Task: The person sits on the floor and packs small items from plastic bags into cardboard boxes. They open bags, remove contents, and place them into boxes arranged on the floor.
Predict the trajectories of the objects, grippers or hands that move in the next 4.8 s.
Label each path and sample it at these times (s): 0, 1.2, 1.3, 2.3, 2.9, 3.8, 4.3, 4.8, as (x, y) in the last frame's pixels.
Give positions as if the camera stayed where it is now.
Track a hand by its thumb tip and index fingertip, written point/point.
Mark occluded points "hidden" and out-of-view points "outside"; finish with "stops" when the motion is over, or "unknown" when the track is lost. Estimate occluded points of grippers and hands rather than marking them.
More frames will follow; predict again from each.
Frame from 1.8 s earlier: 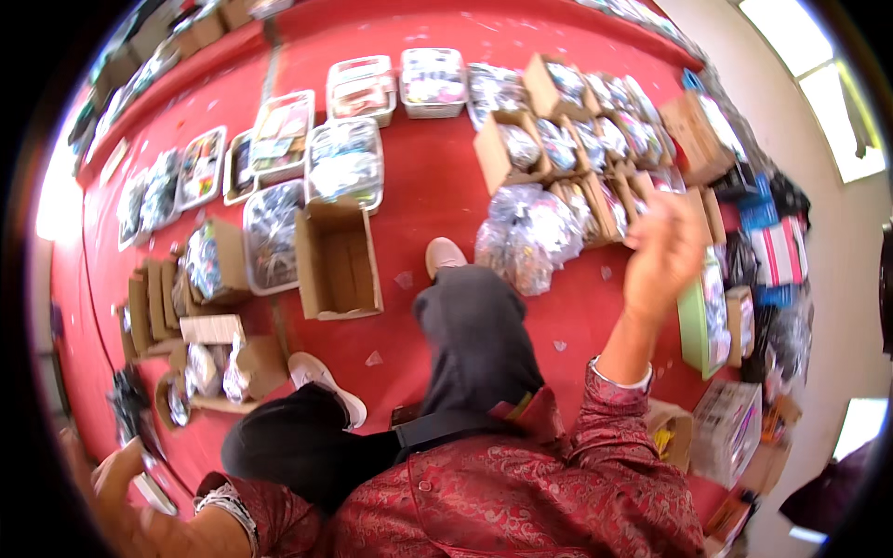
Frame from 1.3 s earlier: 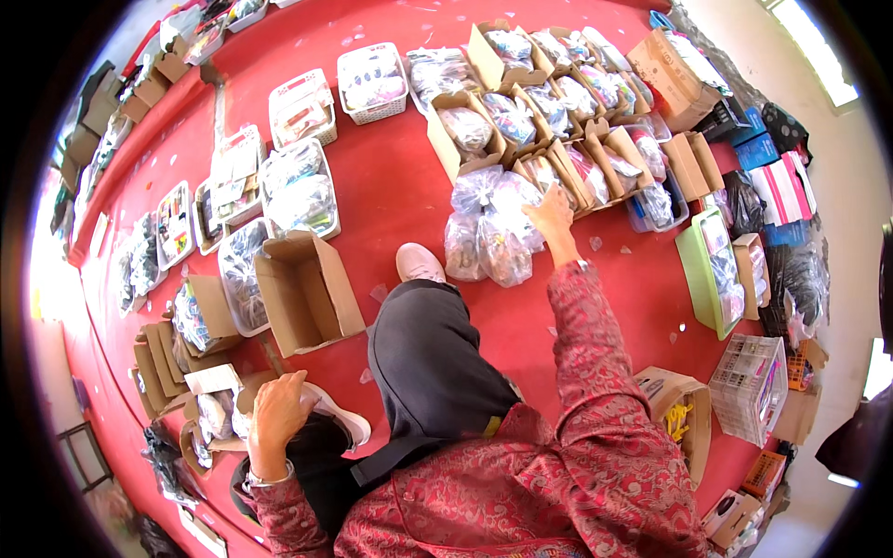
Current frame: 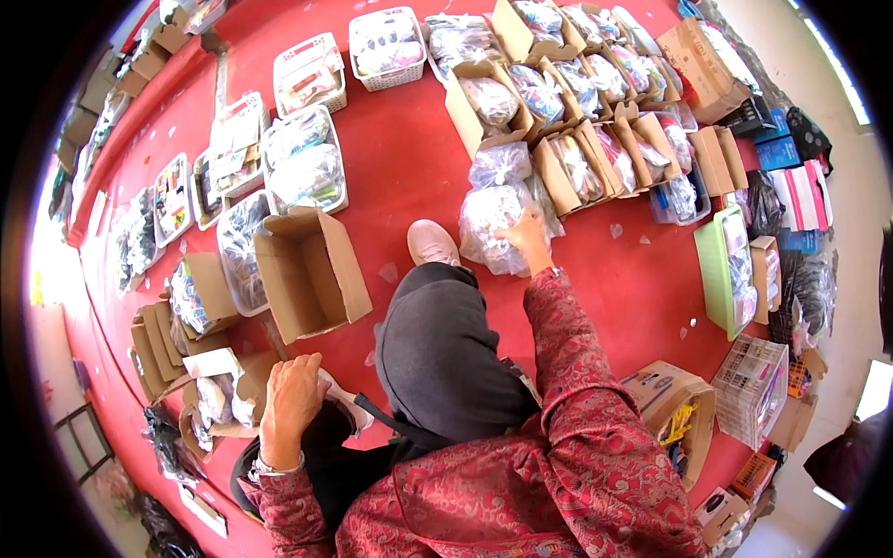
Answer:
clear plastic bag of small items: (493, 226) (308, 206) (311, 210) (325, 281) stops
clear plastic bag of small orange and mixed items: (523, 237) (523, 237) (523, 237) (523, 237) (523, 237) (511, 270) (517, 239) (335, 176)
left hand: (326, 384)/(317, 359) (249, 366)/(245, 349) (246, 368)/(244, 352) (192, 359)/(188, 333) (238, 328)/(243, 315) (255, 331)/(259, 320) (251, 337)/(257, 324) (244, 336)/(256, 322)
right hand: (499, 235)/(525, 213) (279, 207)/(282, 197) (279, 212)/(284, 203) (267, 181)/(276, 184) (550, 270)/(560, 265) (524, 284)/(526, 286) (533, 252)/(530, 243) (354, 184)/(343, 170)

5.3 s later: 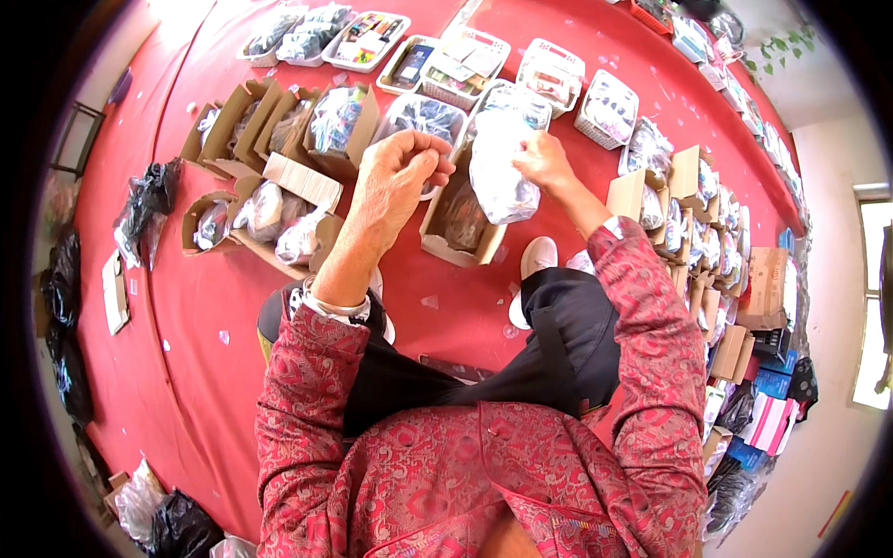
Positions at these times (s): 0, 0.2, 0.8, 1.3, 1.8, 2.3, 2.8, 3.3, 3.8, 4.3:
clear plastic bag of small orange and mixed items: (502, 170) (486, 187) (460, 221) stops
knotted clear plastic bag of small items: (590, 273) (590, 273) (590, 273) (590, 273) (574, 275) (588, 275) (612, 212) (548, 157) (520, 179) (515, 154)
left hand: (435, 152)/(446, 151) (436, 152)/(449, 151) (469, 185)/(476, 180) (482, 207)/(483, 205) (475, 210)/(475, 210) (485, 209)/(485, 208) (487, 203)/(496, 199) (489, 178)/(460, 140) (474, 181)/(474, 162) (484, 173)/(466, 122)
right hand: (514, 155)/(522, 157) (491, 164)/(496, 164) (560, 158)/(554, 157) (603, 311)/(597, 317) (568, 281)/(574, 296) (583, 282)/(586, 278) (615, 233)/(626, 211) (582, 186)/(575, 137) (571, 159)/(550, 144) (562, 180)/(554, 133)

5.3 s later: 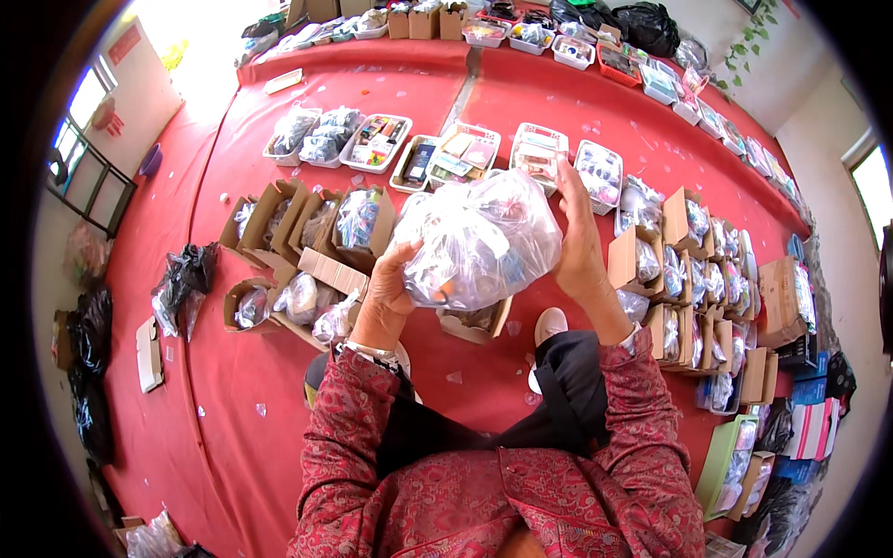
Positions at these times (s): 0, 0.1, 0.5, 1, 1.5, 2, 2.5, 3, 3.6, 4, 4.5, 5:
knotted clear plastic bag of small items: (477, 240) (468, 231) (474, 227) (476, 228) (487, 256) (476, 257) (455, 256) (465, 267) (466, 265) (482, 254) (471, 264) (466, 268)
left hand: (415, 241)/(439, 219) (419, 240)/(432, 213) (445, 255)/(420, 198) (401, 232)/(411, 192) (418, 229)/(466, 232) (438, 241)/(480, 239) (441, 240)/(467, 232) (416, 234)/(476, 227) (447, 269)/(489, 254) (459, 251)/(483, 248) (453, 250)/(473, 247) (446, 260)/(463, 256)
right hand: (534, 226)/(548, 181) (535, 242)/(531, 205) (515, 238)/(501, 211) (511, 245)/(507, 213) (520, 231)/(509, 217) (494, 240)/(513, 217) (467, 259)/(474, 243) (488, 231)/(492, 233) (478, 227)/(480, 229) (481, 222)/(480, 226) (470, 245)/(473, 233) (465, 238)/(474, 237)

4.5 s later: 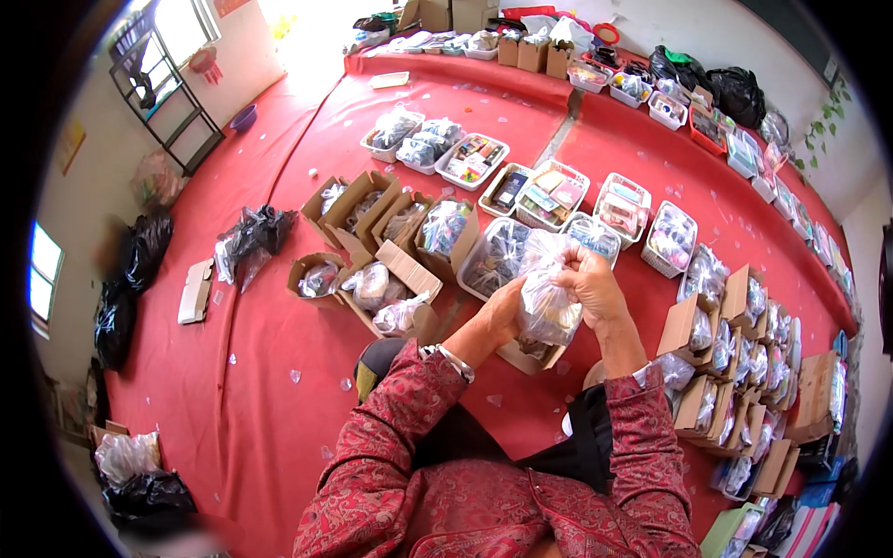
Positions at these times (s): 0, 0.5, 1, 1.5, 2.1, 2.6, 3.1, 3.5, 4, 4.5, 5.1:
knotted clear plastic bag of small items: (550, 290) (542, 293) (541, 286) (538, 276) (536, 288) (531, 295) (537, 300) (540, 306) (542, 308) stops
left hand: (534, 274)/(553, 277) (525, 282)/(541, 283) (514, 267)/(508, 259) (543, 295)/(529, 271) (529, 277)/(521, 269) (523, 274)/(519, 271) (520, 271)/(522, 260) (517, 269)/(517, 261) (519, 269)/(520, 267) (530, 274)/(525, 269) (539, 282)/(534, 274)
right hand: (554, 272)/(558, 262) (548, 266)/(556, 267) (558, 254)/(556, 259) (540, 258)/(543, 260) (530, 267)/(533, 270) (530, 263)/(535, 268) (546, 274)/(538, 267) (543, 269)/(542, 267) (547, 258)/(544, 261) (536, 259)/(537, 259) (535, 253)/(537, 263)

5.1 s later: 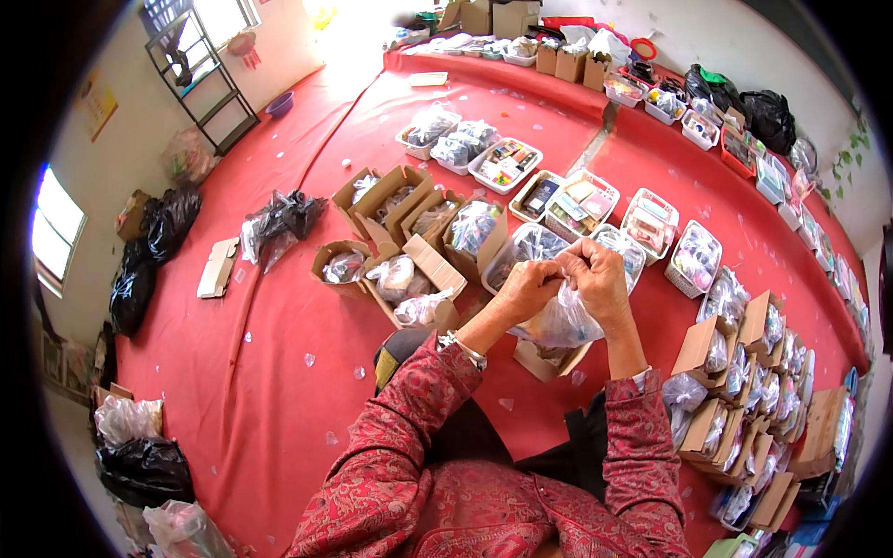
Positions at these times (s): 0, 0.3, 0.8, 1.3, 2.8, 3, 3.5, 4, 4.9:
knotted clear plastic bag of small items: (561, 315) (565, 318) (557, 314) (559, 309) (551, 305) (553, 300) (546, 291) (526, 275) (548, 296)
left hand: (564, 285)/(560, 277) (566, 283)/(559, 281) (562, 269)/(549, 277) (557, 268)/(552, 274) (552, 254)/(556, 263) (544, 246)/(549, 258) (538, 234)/(542, 246) (505, 223)/(507, 236) (552, 253)/(555, 263)
right hand: (563, 254)/(565, 264) (582, 242)/(578, 239) (569, 252)/(563, 262) (586, 242)/(579, 243) (569, 250)/(566, 263) (587, 236)/(570, 252) (598, 230)/(583, 254) (568, 247)/(558, 273) (583, 247)/(573, 273)

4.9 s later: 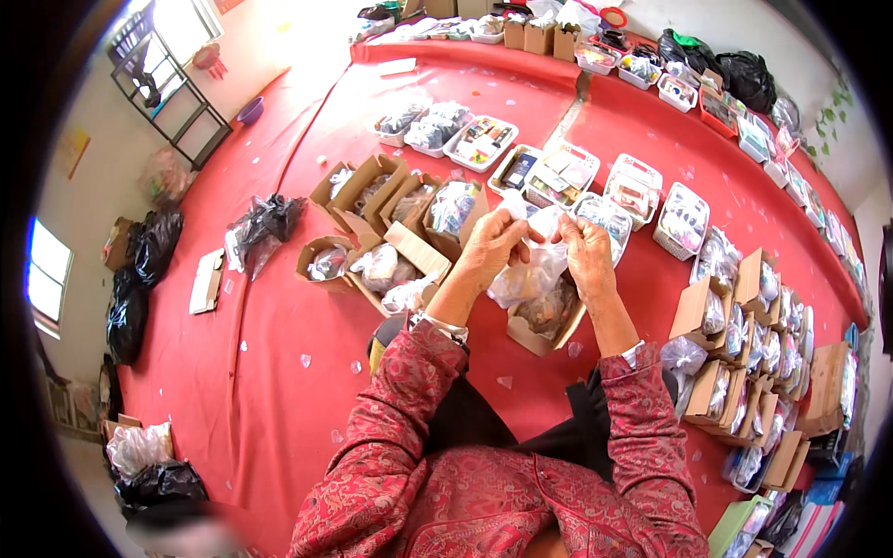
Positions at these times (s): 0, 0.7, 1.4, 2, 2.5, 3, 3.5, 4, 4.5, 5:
knotted clear plastic bag of small items: (530, 269) (535, 283) (530, 284) (520, 282) (520, 285) (516, 290) (522, 289) (535, 285) stops
left hand: (529, 225)/(533, 235) (549, 252)/(546, 249) (523, 223)/(528, 242) (504, 219)/(516, 210) (519, 229)/(530, 217) (518, 222)/(532, 228) (536, 229)/(532, 213) (537, 246)/(535, 237) (538, 247)/(536, 242) (545, 248)/(539, 247)
right hand: (561, 216)/(553, 243) (549, 224)/(547, 245) (534, 247)/(532, 248) (531, 244)/(534, 248) (526, 253)/(528, 254) (528, 264)/(524, 262) (534, 251)/(534, 257) (546, 235)/(552, 244) stops

